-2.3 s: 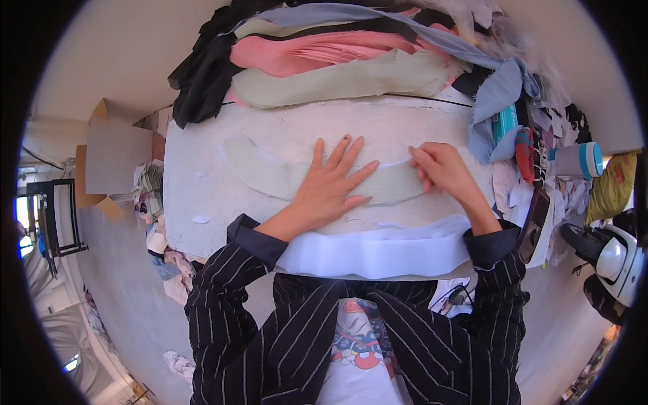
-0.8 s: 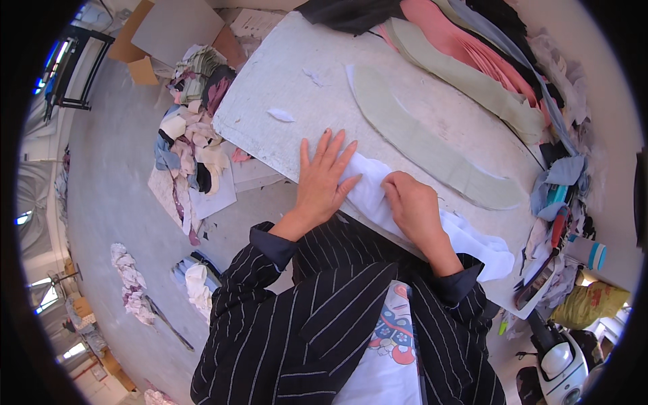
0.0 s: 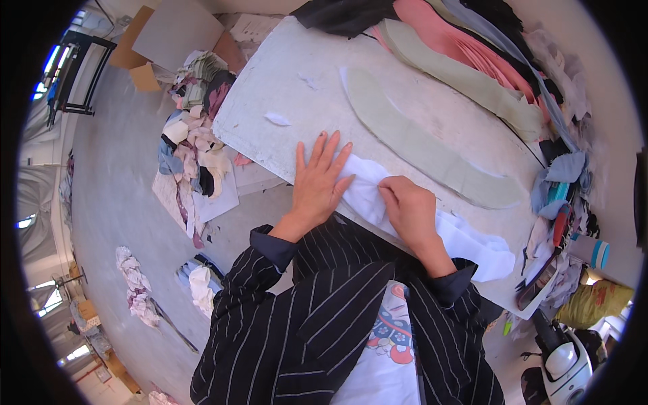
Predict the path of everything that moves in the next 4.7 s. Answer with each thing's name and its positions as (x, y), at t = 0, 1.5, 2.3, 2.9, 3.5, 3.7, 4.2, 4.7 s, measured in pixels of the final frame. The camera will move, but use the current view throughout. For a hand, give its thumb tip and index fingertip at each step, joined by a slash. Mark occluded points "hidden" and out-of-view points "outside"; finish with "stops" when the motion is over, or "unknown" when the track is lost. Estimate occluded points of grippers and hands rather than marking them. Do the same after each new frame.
white curved interfacing strip: (385, 208) (412, 202) (407, 163) (416, 170) (416, 166) (416, 171) (415, 165) (410, 161)
right hand: (379, 191)/(383, 185) (445, 233)/(449, 185) (433, 188)/(442, 151) (451, 186)/(462, 151) (453, 178)/(466, 148) (462, 189)/(477, 158) (470, 186)/(487, 158) (481, 211)/(497, 180)

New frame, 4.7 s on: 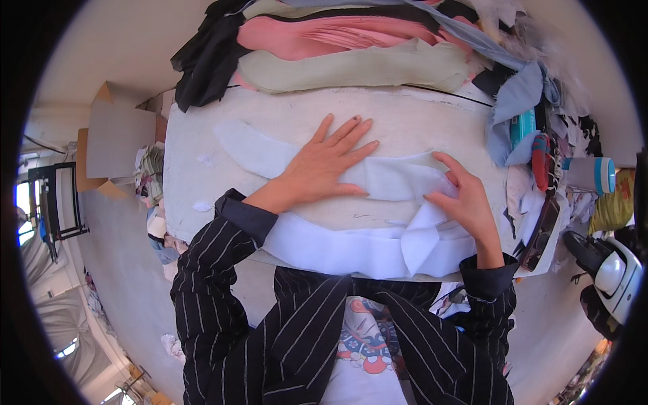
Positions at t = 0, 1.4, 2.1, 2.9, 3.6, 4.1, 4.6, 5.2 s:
pale green curved fabric strip: (349, 69) (349, 69) (349, 69) (349, 69) (348, 68) (337, 75) (336, 182) (340, 172)
right hand: (431, 195)/(435, 153) (454, 171)/(470, 140) (421, 236)/(417, 194) (306, 90)/(309, 81) (272, 72)/(269, 66) (400, 84)/(384, 51) (382, 206)/(377, 175) (377, 178)/(373, 150)

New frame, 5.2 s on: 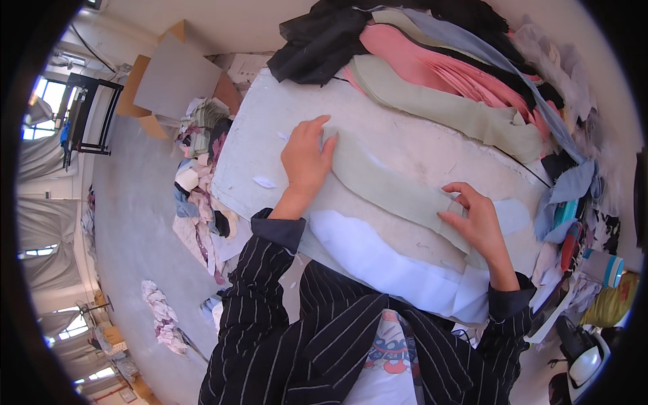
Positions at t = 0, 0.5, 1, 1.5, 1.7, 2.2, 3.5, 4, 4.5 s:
pale green curved fabric strip: (405, 197) (407, 200) (410, 203) (415, 206) (410, 207) (418, 207) (411, 195) stops
white curved interfacing strip: (400, 273) (400, 273) (400, 273) (400, 273) (400, 273) (400, 273) (400, 273) (400, 273) (382, 254)
left hand: (337, 137)/(329, 122) (362, 157)/(362, 125) (396, 180)/(407, 148) (401, 202)/(413, 159) (429, 216)/(453, 173) (446, 240)/(471, 201) (433, 204)/(448, 173) (321, 216)/(328, 202) (345, 230)/(344, 200)
right hand: (443, 217)/(448, 191) (442, 218)/(449, 186) (439, 218)/(450, 180) (467, 225)/(480, 188) (464, 224)/(478, 186) (507, 228)/(522, 197) (477, 267)/(482, 260) (359, 244)/(363, 241) (373, 239)/(374, 236)

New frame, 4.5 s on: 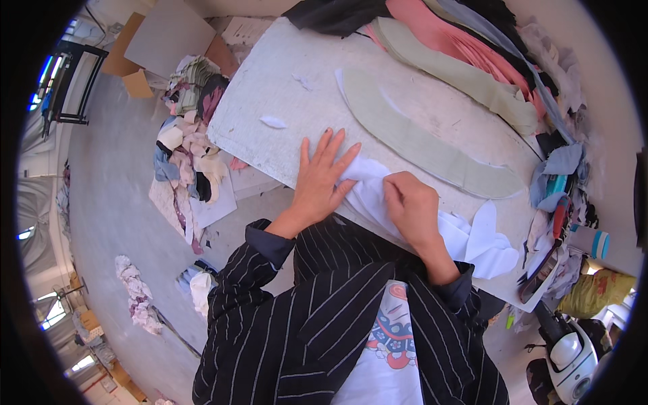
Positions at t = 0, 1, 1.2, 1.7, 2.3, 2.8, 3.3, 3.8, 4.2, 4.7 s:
white curved interfacing strip: (390, 208) (410, 203) (412, 211) (409, 215) (438, 221) (416, 159) (420, 155) (425, 163) (432, 171) (423, 170)
left hand: (355, 179)/(358, 147) (330, 173)/(322, 171) (320, 184)/(326, 186) (364, 177)/(375, 168) (378, 138)/(380, 141) (346, 82)/(339, 88) (351, 80)/(346, 67) (380, 99)/(382, 74) (398, 123)/(407, 99) (394, 123)/(402, 93)
right hand: (388, 186)/(388, 184) (420, 182)/(416, 179) (417, 189)/(415, 184) (393, 217)/(414, 160) (496, 279)/(504, 235) (460, 207)/(463, 174) (456, 198)/(459, 166) (471, 187)/(478, 157) (467, 200)/(478, 166) (492, 237)/(509, 218)

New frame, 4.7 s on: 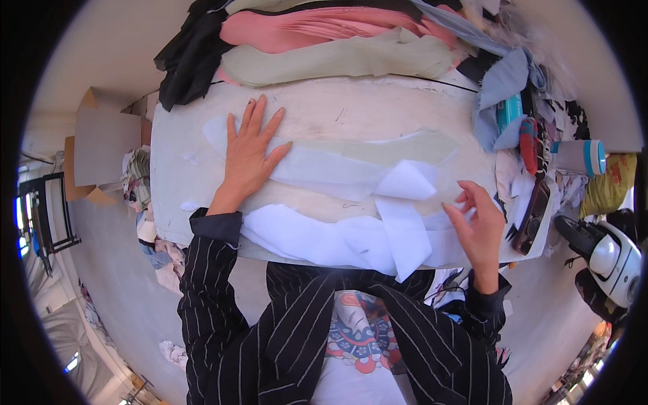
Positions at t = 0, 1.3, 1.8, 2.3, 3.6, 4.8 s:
white curved interfacing strip: (339, 175) (343, 171) (333, 162) (338, 161) (324, 157) (324, 157)
pale green curved fabric strip: (339, 59) (339, 59) (339, 59) (339, 59) (339, 59) (318, 64)
left hand: (288, 146)/(282, 111) (283, 138)/(283, 109) (273, 135)/(272, 104) unknown
right hand: (446, 211)/(457, 183) (452, 178)/(456, 166) (444, 151)/(451, 134) (442, 152)/(453, 130) (438, 119)/(435, 104) (251, 82)/(240, 46)

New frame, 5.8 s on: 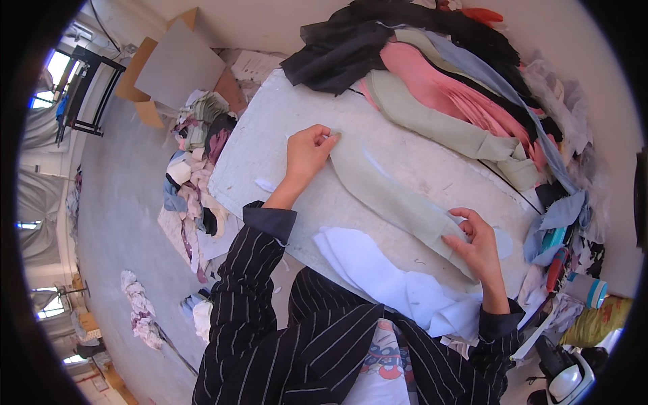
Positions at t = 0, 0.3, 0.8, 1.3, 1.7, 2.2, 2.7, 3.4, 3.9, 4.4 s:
pale green curved fabric strip: (403, 208) (400, 207) (403, 213) (406, 224) (407, 223) (402, 219) (399, 218) (401, 217) (400, 215) (398, 213)
left hand: (337, 137)/(331, 139) (343, 139)/(336, 124) (375, 164)/(374, 129) (398, 194)/(402, 155) (414, 215)/(434, 177) (440, 246)/(462, 214) (438, 245)/(459, 216) (439, 248)/(463, 216) (455, 265)/(482, 241) (453, 267)/(481, 241)
right hand: (446, 241)/(452, 216) (444, 236)/(451, 210) (452, 242)/(464, 210) (458, 257)/(470, 221) (463, 246)/(477, 211) (490, 252)/(504, 225) (494, 246)/(511, 225) (499, 258)/(508, 250) (490, 261)/(492, 251) (483, 260)/(486, 250)

